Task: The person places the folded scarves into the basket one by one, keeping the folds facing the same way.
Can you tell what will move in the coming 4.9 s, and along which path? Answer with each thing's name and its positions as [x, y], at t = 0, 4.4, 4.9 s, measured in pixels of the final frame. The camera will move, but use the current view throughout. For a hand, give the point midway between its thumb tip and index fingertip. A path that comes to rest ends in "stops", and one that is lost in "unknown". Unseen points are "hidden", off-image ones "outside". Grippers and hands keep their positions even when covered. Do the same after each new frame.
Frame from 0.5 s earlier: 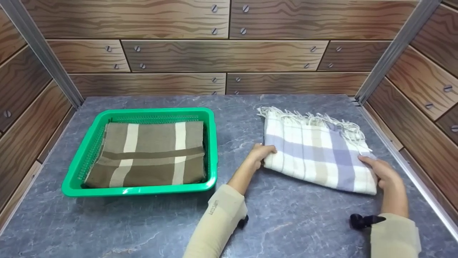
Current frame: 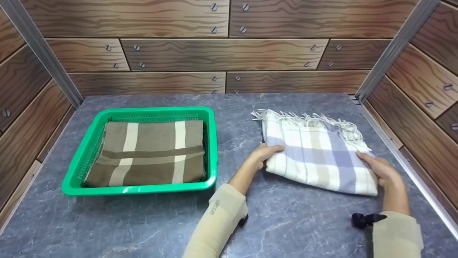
left hand: [285, 152] [279, 140] [277, 139]
right hand: [360, 159] [364, 148] [363, 145]

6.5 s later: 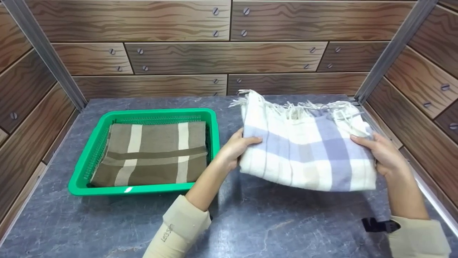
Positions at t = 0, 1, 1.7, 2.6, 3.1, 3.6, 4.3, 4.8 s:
folded white and lavender plaid fringed scarf: [306, 148] [291, 146] [277, 145] [253, 145] [239, 146] [223, 147] [208, 146] [193, 147]
left hand: [266, 136] [249, 136] [234, 136] [211, 140] [197, 142] [182, 144] [167, 144] [152, 146]
right hand: [354, 139] [340, 135] [328, 133] [307, 133] [295, 134] [281, 135] [267, 133] [254, 135]

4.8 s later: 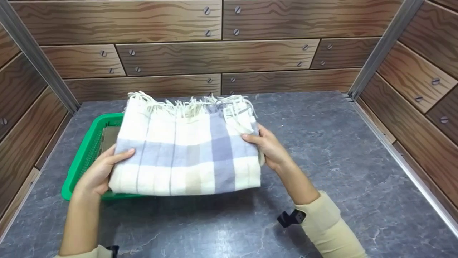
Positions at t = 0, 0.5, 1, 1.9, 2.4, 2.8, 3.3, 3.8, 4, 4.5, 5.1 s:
folded white and lavender plaid fringed scarf: [188, 148] [178, 150] [171, 151] [163, 152] [157, 150] [152, 149] [149, 148] [145, 146] [145, 147] stops
left hand: [146, 148] [136, 150] [129, 151] [123, 153] [116, 150] [110, 150] [107, 150] [105, 150] [105, 151] [104, 151] [105, 155]
right hand: [248, 134] [239, 135] [233, 137] [225, 137] [218, 135] [213, 135] [210, 135] [205, 135] [204, 136] [204, 136] [203, 144]

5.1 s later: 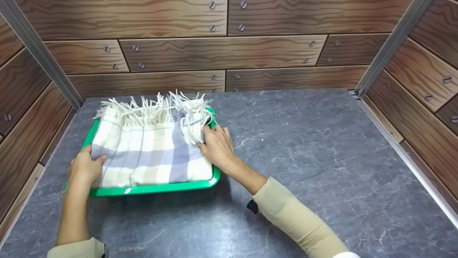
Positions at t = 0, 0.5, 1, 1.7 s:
left hand: [109, 153] [113, 147] [125, 153] [127, 150]

